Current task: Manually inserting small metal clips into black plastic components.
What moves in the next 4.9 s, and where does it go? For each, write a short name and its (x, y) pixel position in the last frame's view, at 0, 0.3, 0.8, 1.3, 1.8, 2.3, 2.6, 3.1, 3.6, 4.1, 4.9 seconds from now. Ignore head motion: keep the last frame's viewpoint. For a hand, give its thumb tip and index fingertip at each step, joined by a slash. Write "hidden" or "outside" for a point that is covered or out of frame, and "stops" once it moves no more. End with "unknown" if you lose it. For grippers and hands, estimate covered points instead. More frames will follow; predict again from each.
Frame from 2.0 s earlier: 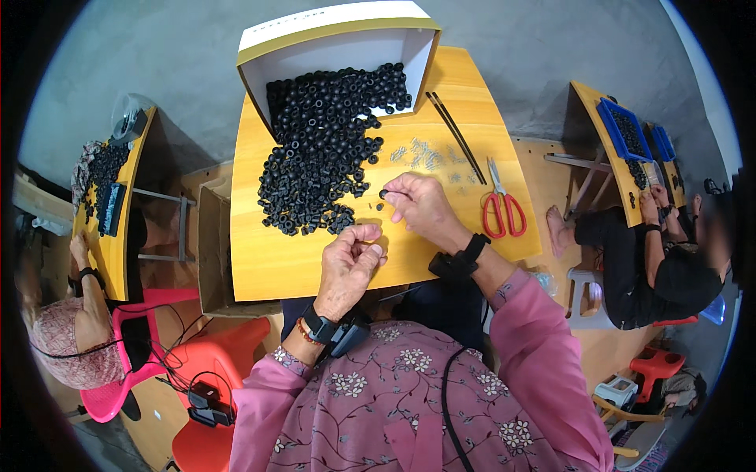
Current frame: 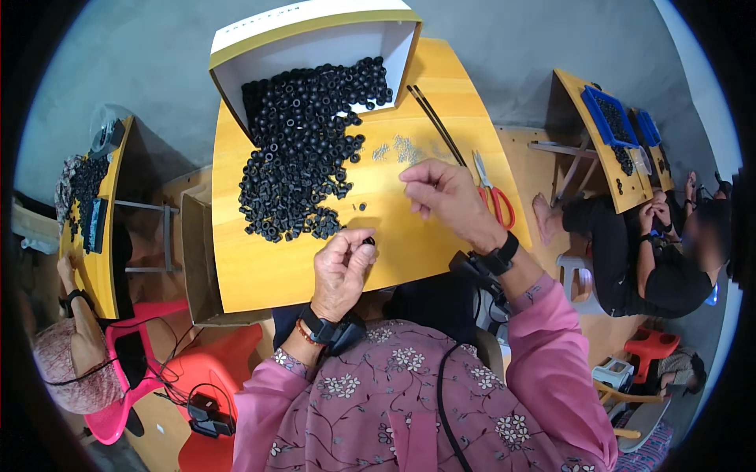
small black plastic insert: (363, 206) (363, 206) (363, 206) (363, 206) (363, 206) (381, 222) (379, 228) (373, 233) (367, 235) stops
small metal spring clip: (400, 178) (368, 234) (369, 243) hidden hidden hidden hidden hidden hidden hidden hidden
right hand: (410, 187)/(406, 185) (382, 242)/(377, 235) (378, 247)/(370, 237) (386, 250)/(377, 242) (376, 209)/(372, 199) (385, 225)/(382, 221) (385, 234)/(371, 225) (382, 236)/(376, 230) (375, 237)/(370, 233) (376, 241)/(372, 236) (376, 243)/(373, 239)

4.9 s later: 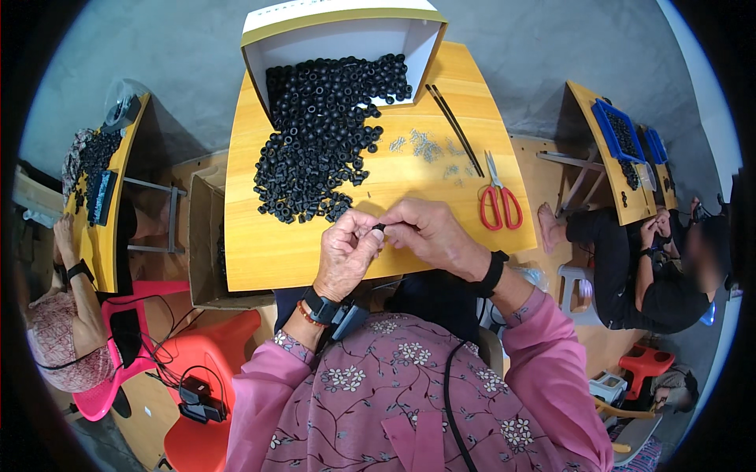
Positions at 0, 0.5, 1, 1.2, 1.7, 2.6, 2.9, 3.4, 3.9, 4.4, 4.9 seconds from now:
right hand: (388, 230)/(386, 227) (393, 234)/(383, 224) (387, 235)/(382, 223) (383, 247)/(379, 223) (385, 243)/(397, 231) (387, 245)/(396, 236) (383, 243)/(392, 234) (381, 245)/(391, 230) (388, 249)/(398, 237) (393, 241)/(400, 235) (392, 249)/(402, 236)

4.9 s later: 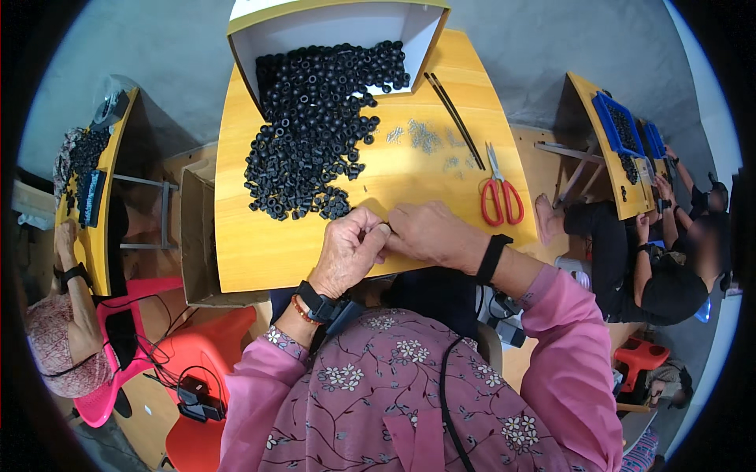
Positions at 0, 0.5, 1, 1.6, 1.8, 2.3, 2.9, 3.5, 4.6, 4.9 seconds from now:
black plastic round cap: (386, 225) (355, 244) (171, 251) hidden hidden hidden hidden hidden hidden hidden
black plastic round cap: hidden hidden hidden (370, 201) (372, 222) (381, 237) (378, 233) stops
small black plastic insert: hidden hidden hidden hidden hidden hidden (387, 176) (397, 154) stops
left hand: (383, 227)/(381, 236) (355, 253)/(350, 242) (177, 251)/(166, 252) (326, 226)/(331, 210) (364, 225)/(369, 214) (378, 244)/(378, 233) (377, 238)/(378, 229) stops
right hand: (390, 246)/(400, 233) (382, 159)/(384, 148) (351, 156)/(359, 153) (378, 205)/(370, 197) (383, 227)/(375, 215) (375, 171)/(372, 159) (393, 186)/(393, 184) (402, 145)/(402, 144) (391, 234)/(384, 226) (391, 237)/(380, 225)

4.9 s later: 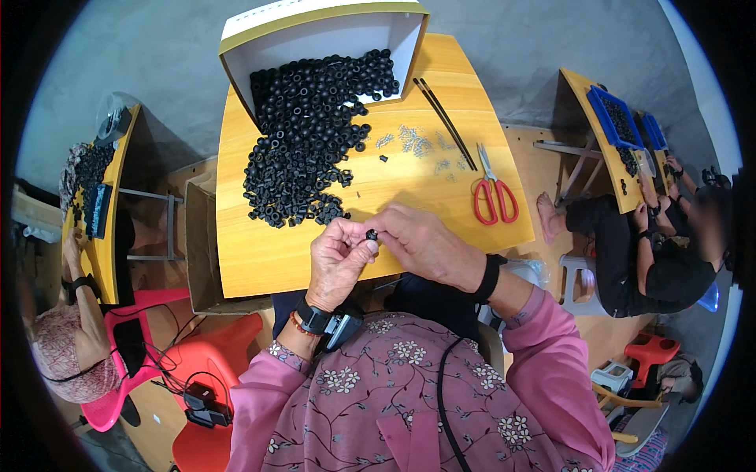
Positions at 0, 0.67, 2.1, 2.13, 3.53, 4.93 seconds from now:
small black plastic insert: (383, 158) (383, 158) (374, 229) (374, 229) (369, 235) hidden
right hand: (384, 239)/(372, 228) (382, 240)/(378, 238) (383, 233)/(374, 226) (383, 233)/(374, 227) (382, 239)/(382, 234) (385, 260)/(380, 230)

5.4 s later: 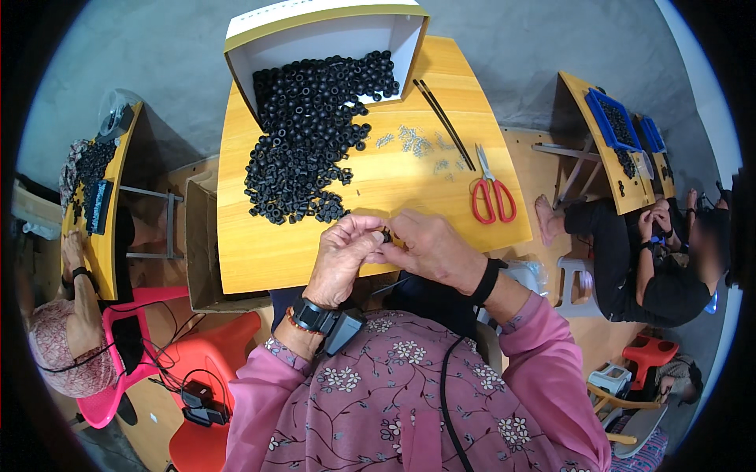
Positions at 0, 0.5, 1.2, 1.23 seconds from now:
left hand: (377, 233)/(380, 229) (381, 240)/(384, 245) stops

